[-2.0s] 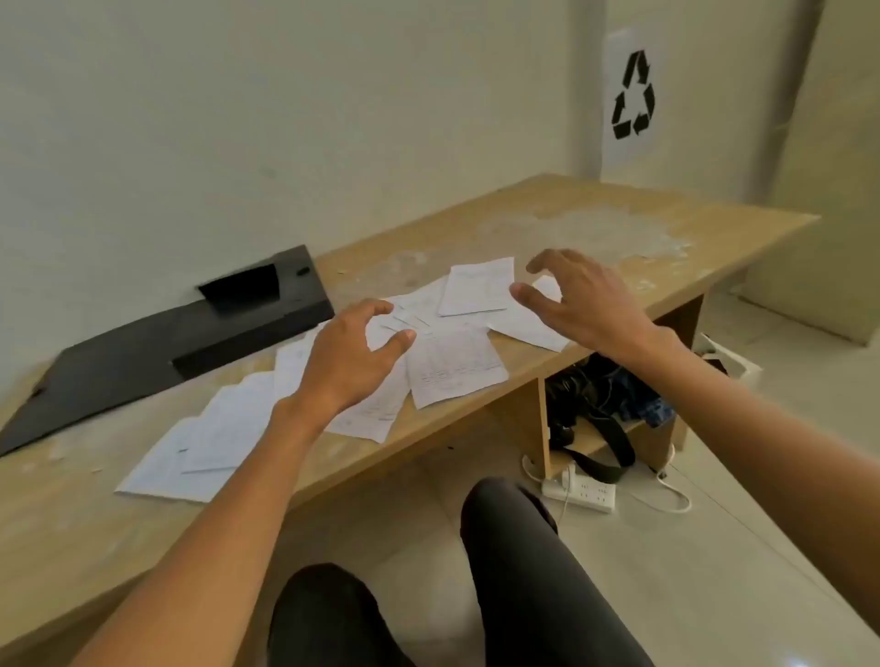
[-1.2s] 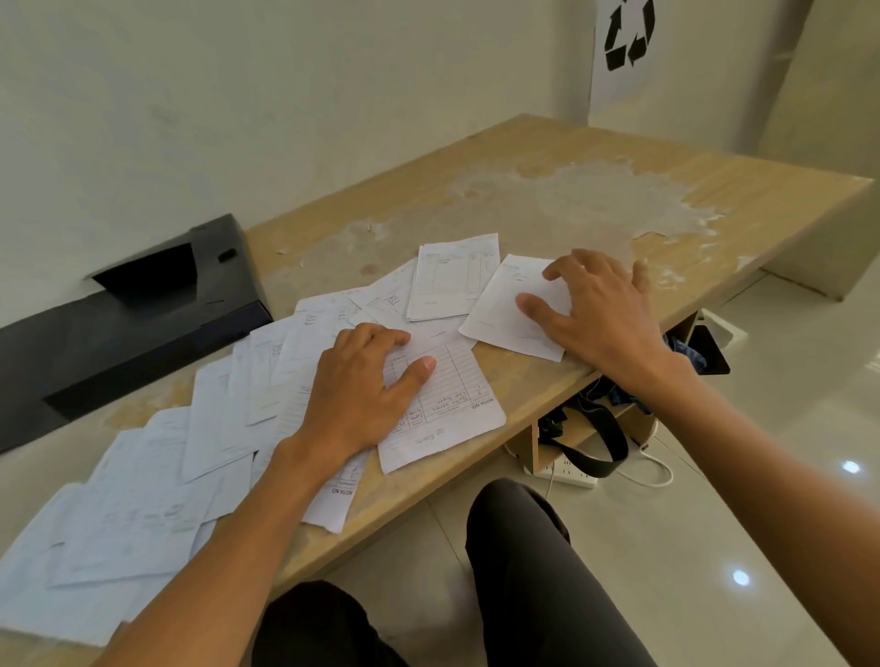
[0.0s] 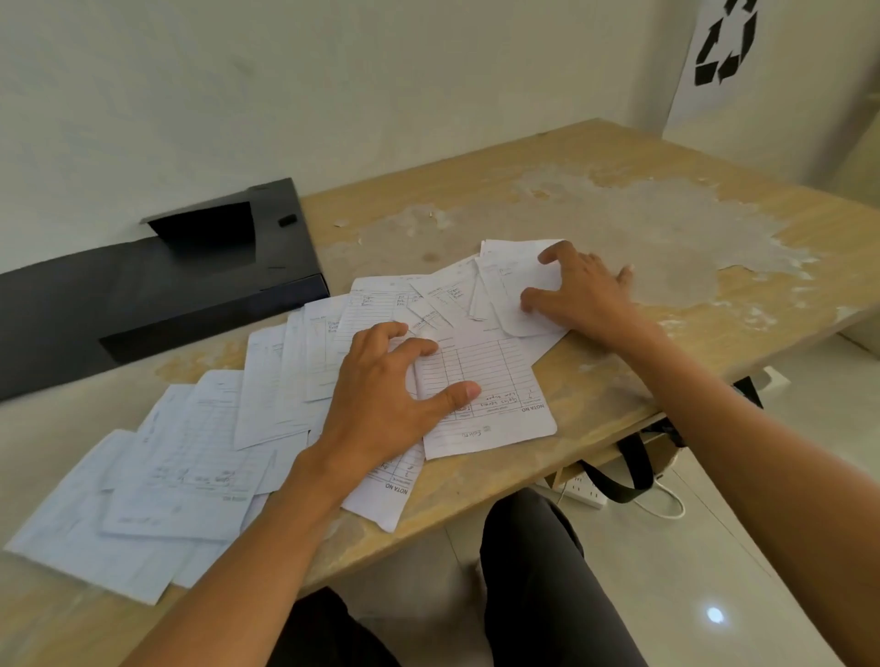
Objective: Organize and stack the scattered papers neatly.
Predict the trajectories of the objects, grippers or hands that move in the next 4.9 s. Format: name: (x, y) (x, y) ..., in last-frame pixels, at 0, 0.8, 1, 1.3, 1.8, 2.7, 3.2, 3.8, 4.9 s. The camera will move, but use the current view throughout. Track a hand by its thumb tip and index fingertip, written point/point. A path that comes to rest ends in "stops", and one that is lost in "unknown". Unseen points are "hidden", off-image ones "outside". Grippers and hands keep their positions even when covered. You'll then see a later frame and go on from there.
pile of white paper receipts: (364, 388) (351, 382) (345, 383) (339, 386) (338, 386) (317, 399) (313, 403) (312, 401) (323, 387)
left hand: (475, 387)/(438, 341) (459, 370)/(422, 349) (460, 395)/(420, 350) (404, 368)/(393, 346) (364, 391)/(399, 351) (408, 402)/(369, 354) (376, 457)/(316, 380) (376, 460)/(323, 396) (301, 373)/(320, 362)
right hand: (522, 291)/(543, 258) (489, 298)/(520, 241) (475, 305)/(499, 255) (482, 302)/(494, 260) (465, 310)/(487, 258) (442, 328)/(458, 274) (438, 330)/(459, 281) stops

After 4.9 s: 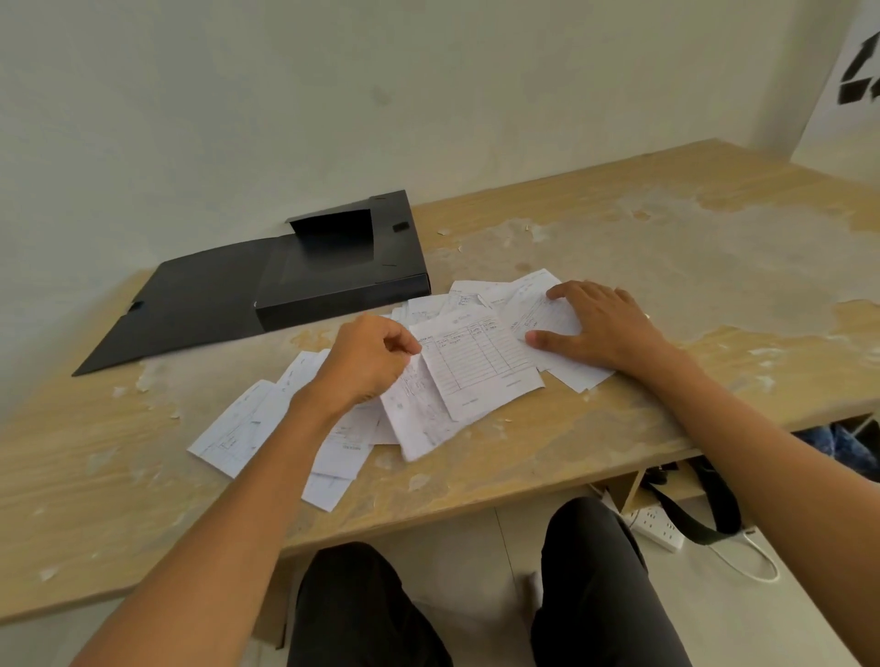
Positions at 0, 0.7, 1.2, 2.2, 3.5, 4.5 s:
left hand: (406, 354)/(422, 347) (484, 394)/(457, 372) (479, 386)/(448, 363) (477, 387)/(452, 354) (443, 361)/(429, 338) (436, 346)/(410, 334)
right hand: (529, 335)/(549, 294) (515, 327)/(556, 284) (513, 347)/(569, 314) (565, 300)/(582, 309) (527, 322)/(556, 275) (529, 322)/(549, 266)

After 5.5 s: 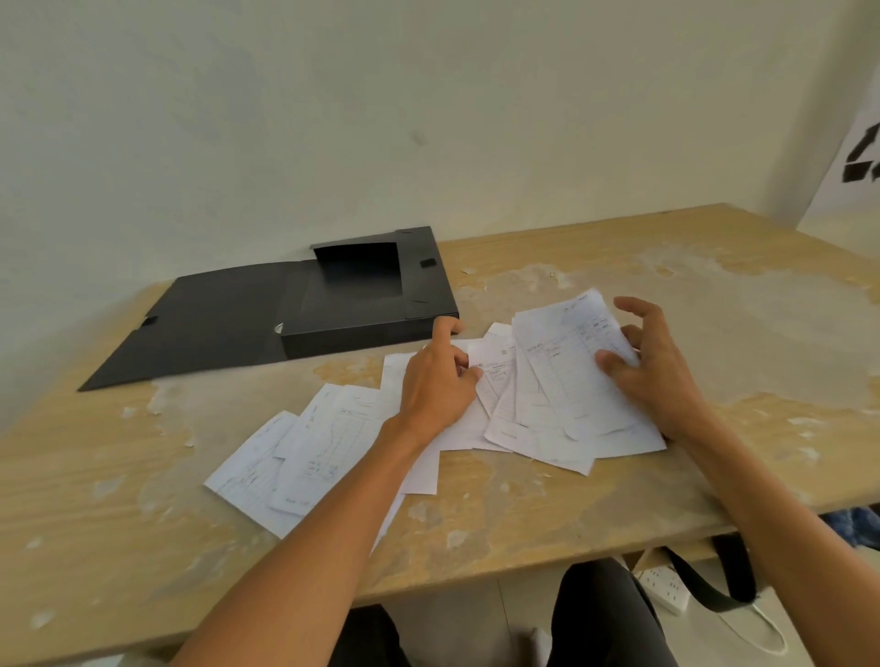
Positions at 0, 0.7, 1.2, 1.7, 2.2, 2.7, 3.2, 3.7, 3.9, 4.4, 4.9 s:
pile of white paper receipts: (461, 406) (420, 421) (401, 436) (388, 442) (388, 441) (392, 437) (385, 441) (371, 451) (371, 451) (366, 456) (379, 444)
left hand: (483, 369)/(462, 324) (455, 446)/(424, 395) (405, 488)/(378, 420) (331, 501)/(267, 452) (338, 489)/(290, 462) (293, 438)/(291, 443) (315, 408)/(309, 375) (303, 416)/(259, 393) (332, 520)/(245, 481) (332, 495)/(238, 435) (295, 449)/(284, 441)
right hand: (599, 351)/(615, 301) (486, 389)/(529, 344) (450, 406)/(487, 359) (441, 407)/(472, 358) (441, 407)/(470, 357) (425, 418)/(441, 356) (408, 409)/(417, 357) (379, 398)/(400, 353) (371, 409)/(390, 362) (365, 411)/(387, 369) (366, 407)/(388, 369)

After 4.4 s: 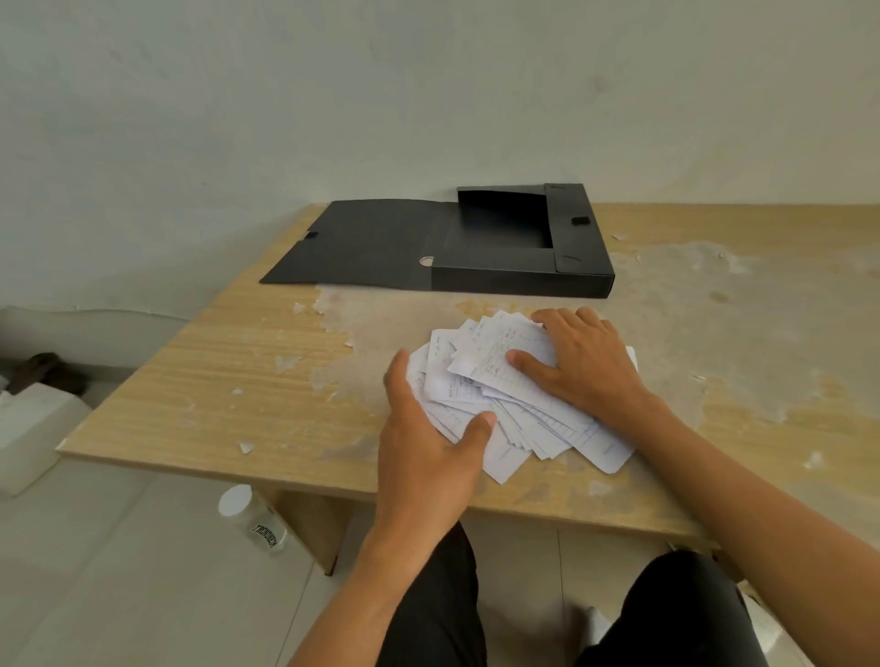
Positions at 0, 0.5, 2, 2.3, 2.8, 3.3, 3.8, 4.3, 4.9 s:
pile of white paper receipts: (512, 391) (525, 383) (539, 250) (534, 275) (539, 287) (540, 288) (539, 293) (545, 289) (550, 311)
left hand: (490, 415)/(415, 341) (463, 365)/(452, 356) (528, 267)/(516, 199) (525, 282)/(511, 225) (528, 295)/(513, 255) (531, 287)/(520, 254) (459, 191)/(492, 197) (477, 142)/(491, 166) (577, 266)/(557, 202)
right hand: (510, 351)/(533, 317) (513, 347)/(534, 317) (584, 265)/(586, 230) (577, 287)/(585, 254) (564, 309)/(601, 264) (557, 325)/(563, 283) (554, 320)/(563, 281) (558, 320)/(558, 280) (556, 314)/(552, 275)

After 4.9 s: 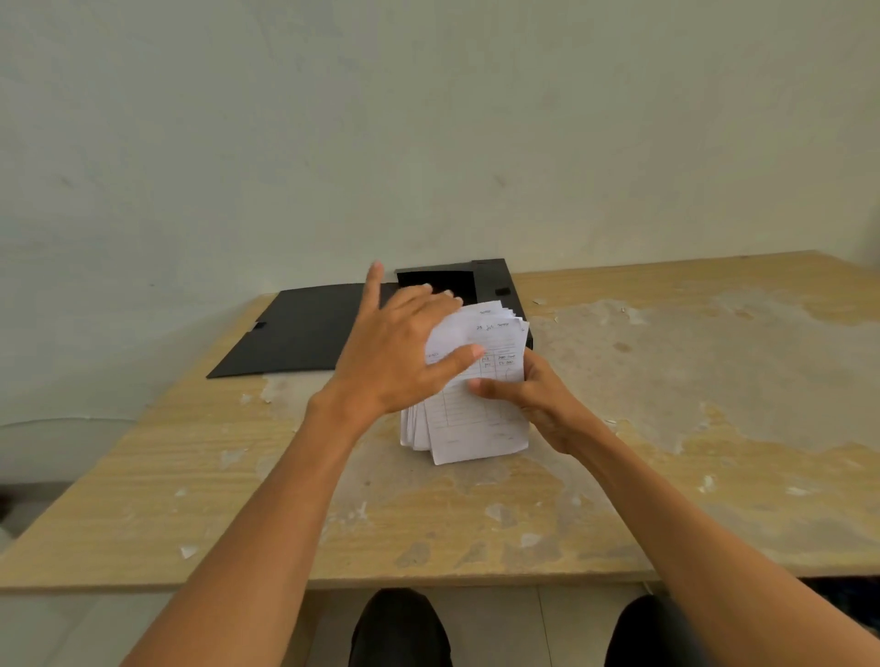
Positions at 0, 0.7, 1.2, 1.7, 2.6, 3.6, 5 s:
pile of white paper receipts: (467, 381) (474, 372) (480, 384) (476, 380) (488, 389) (484, 383) (482, 395)
left hand: (478, 343)/(460, 290) (464, 355)/(446, 333) (464, 335)/(469, 301) (473, 348)/(427, 308) (457, 320)/(454, 315) (468, 368)/(467, 356) (454, 369)/(455, 349)
right hand: (473, 383)/(469, 348) (470, 354)/(475, 335) (489, 336)/(484, 304) (482, 345)/(496, 325) (506, 318)/(508, 305) (491, 377)/(498, 355) (505, 363)/(510, 325)

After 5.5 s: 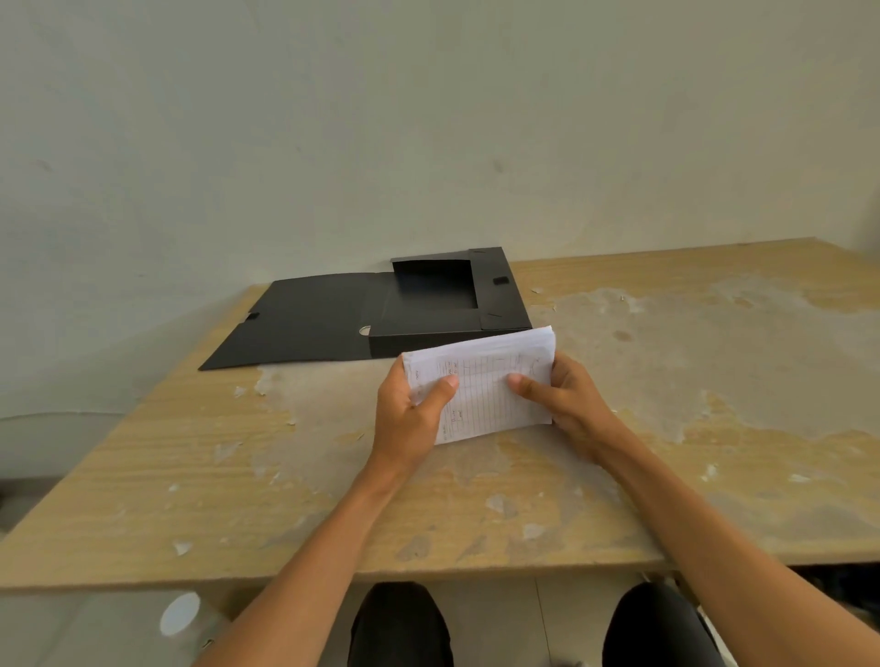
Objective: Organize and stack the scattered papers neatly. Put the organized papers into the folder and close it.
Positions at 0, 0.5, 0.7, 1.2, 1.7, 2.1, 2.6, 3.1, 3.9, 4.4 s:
pile of white paper receipts: (481, 384) (475, 334) (434, 325) (430, 301) (419, 281) (455, 296) stops
black box folder: (377, 311) (377, 311) (377, 311) (377, 311) (377, 311) (377, 311) (377, 311) (377, 311) (341, 300) (338, 288)
left hand: (453, 374)/(440, 354) (433, 342)/(410, 332) (428, 336)/(420, 313) (411, 293)/(420, 294) (400, 278)/(403, 276) (443, 294)/(442, 297) (454, 297)/(452, 296) (445, 284)/(431, 273) (252, 338)/(202, 349) (228, 317)/(221, 317)
right hand: (509, 378)/(503, 354) (503, 342)/(507, 314) (465, 346)/(462, 320) (451, 298)/(451, 296) (476, 299)/(493, 286) (476, 313)/(495, 308) (468, 321)/(495, 310) (471, 315)/(497, 309) (442, 328)/(473, 322) (444, 327)/(474, 324)

